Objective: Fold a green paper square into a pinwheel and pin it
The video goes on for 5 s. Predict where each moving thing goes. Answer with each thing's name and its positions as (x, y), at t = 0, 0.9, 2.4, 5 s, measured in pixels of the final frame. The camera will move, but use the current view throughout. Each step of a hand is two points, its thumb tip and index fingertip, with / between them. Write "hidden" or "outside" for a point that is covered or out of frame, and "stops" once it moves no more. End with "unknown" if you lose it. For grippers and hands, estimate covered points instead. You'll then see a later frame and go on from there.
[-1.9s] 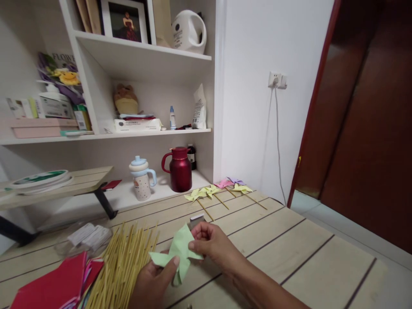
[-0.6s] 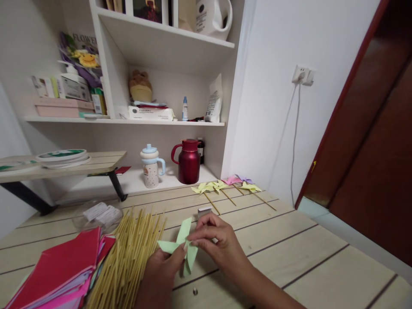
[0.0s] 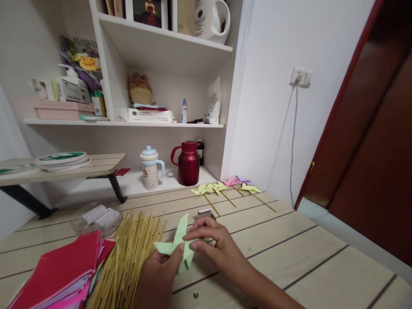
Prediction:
left hand: (189, 243)/(185, 248) (189, 245)/(186, 244) (187, 244)/(179, 242) (189, 244)/(183, 245)
right hand: (190, 244)/(185, 241) (193, 244)/(190, 219) (195, 241)/(202, 200) (195, 249)/(201, 244)

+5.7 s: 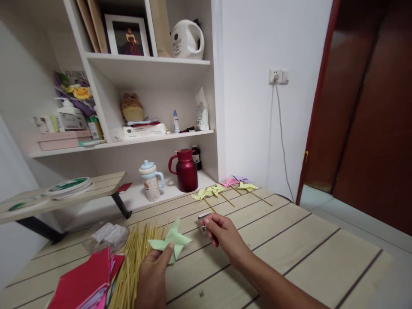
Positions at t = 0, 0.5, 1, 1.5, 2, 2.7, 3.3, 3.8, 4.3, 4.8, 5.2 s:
light green paper pinwheel: (177, 244) (168, 240) (174, 241) (173, 243) hidden hidden (178, 246) stops
metal thumbtack: (202, 294) (202, 294) (203, 292) (207, 296) (212, 301) (212, 301) (212, 301) (214, 304) stops
right hand: (204, 217)/(202, 226) (212, 280)/(208, 282) (206, 294)/(201, 291) (203, 289)/(199, 292) (203, 286)/(201, 286) (207, 275)/(204, 279) (221, 298)/(216, 303) (216, 296)/(209, 306) (227, 302)/(214, 304) stops

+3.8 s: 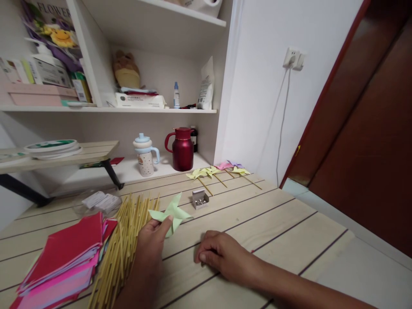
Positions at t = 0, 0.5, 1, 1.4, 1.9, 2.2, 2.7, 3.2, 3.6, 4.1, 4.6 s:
light green paper pinwheel: (171, 215) (171, 214) (170, 214) (171, 215) (173, 214) (172, 215) (178, 215) (180, 215) (182, 215) stops
metal thumbtack: (202, 264) (203, 261) (203, 262) (203, 263) (189, 238) (181, 223) (186, 222) (185, 222) (186, 220) stops
left hand: (176, 215)/(174, 215) (175, 215)/(174, 217) (175, 216)/(173, 217) (176, 215)/(173, 215) (178, 216)/(175, 221) (175, 213)/(172, 216) (179, 216)/(173, 215) (180, 217)/(176, 214) (182, 218)/(176, 215) stops
right hand: (204, 257)/(196, 264) (213, 262)/(201, 263) (211, 264)/(203, 265) (211, 263)/(203, 265) (197, 238)/(194, 239) (185, 221)/(183, 223) (188, 220)/(187, 221) (188, 222)/(187, 223) (189, 219)/(190, 222) stops

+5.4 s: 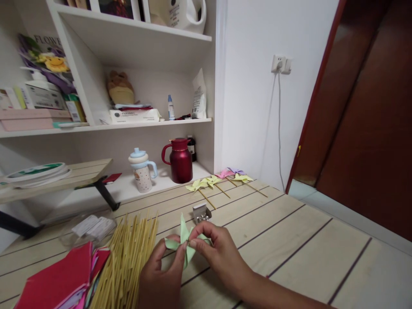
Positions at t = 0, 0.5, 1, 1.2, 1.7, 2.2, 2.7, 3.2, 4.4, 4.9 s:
light green paper pinwheel: (185, 241) (185, 240) (186, 237) (186, 239) (195, 234) (186, 238) (159, 241) (161, 239) (163, 237) (178, 242)
metal thumbtack: (188, 243) hidden hidden hidden hidden hidden hidden hidden hidden (201, 266)
left hand: (184, 243)/(179, 241) (183, 243)/(179, 242) (183, 243)/(180, 241) (181, 245)/(180, 241) (185, 246)/(187, 241) (182, 237)/(179, 239) (153, 238)/(149, 239) (157, 236)/(153, 237) (160, 234)/(156, 236) (178, 238)/(179, 240)
right hand: (192, 241)/(193, 244) (191, 242)/(194, 225) (192, 240)/(194, 218) (192, 241)/(194, 214) (189, 240)/(191, 211) (187, 240)/(185, 223) outside unknown

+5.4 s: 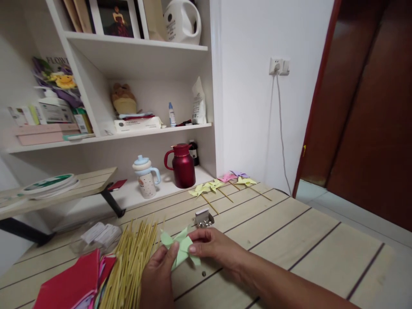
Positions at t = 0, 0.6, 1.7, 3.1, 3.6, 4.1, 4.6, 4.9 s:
light green paper pinwheel: (180, 246) (187, 247) (192, 247) (190, 245) (187, 245) (175, 243) (179, 243) (185, 246)
left hand: (185, 246)/(185, 245) (190, 245)/(189, 245) (195, 249)/(193, 248) (193, 248)/(190, 253) (192, 246)/(190, 246) (185, 252)/(182, 244) (187, 247)/(185, 247) (190, 246)/(192, 251)
right hand: (189, 252)/(187, 243) (189, 248)/(197, 242) (198, 247)/(204, 248) (197, 246)/(206, 250) (194, 245)/(200, 249) (201, 224)/(198, 229) (196, 253)/(193, 232) (199, 247)/(195, 237)

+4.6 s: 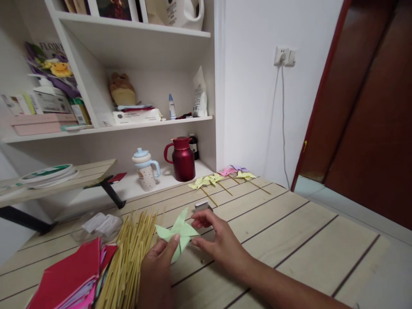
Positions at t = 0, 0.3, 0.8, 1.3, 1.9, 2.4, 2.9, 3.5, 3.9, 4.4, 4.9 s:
light green paper pinwheel: (178, 233) (184, 235) (185, 239) (180, 239) (192, 243) (193, 242) (176, 236) (177, 237) (180, 236) (186, 237) (188, 237)
left hand: (186, 236)/(184, 236) (189, 235)/(191, 240) (186, 235)/(190, 237) (185, 239)/(181, 238) (202, 241)/(195, 249) (201, 242)/(195, 241) (179, 232)/(178, 235) (178, 235)/(180, 237) (183, 235)/(186, 237) (187, 236)/(189, 232) (194, 236)/(192, 235)
right hand: (195, 242)/(192, 222) (198, 236)/(194, 227) (195, 234)/(195, 225) (202, 234)/(194, 238) (196, 231)/(196, 236) (195, 234)/(196, 237) (201, 233)/(195, 230) (203, 235)/(193, 232) (195, 245)/(192, 244) (196, 242)/(196, 243) (197, 240)/(199, 243)

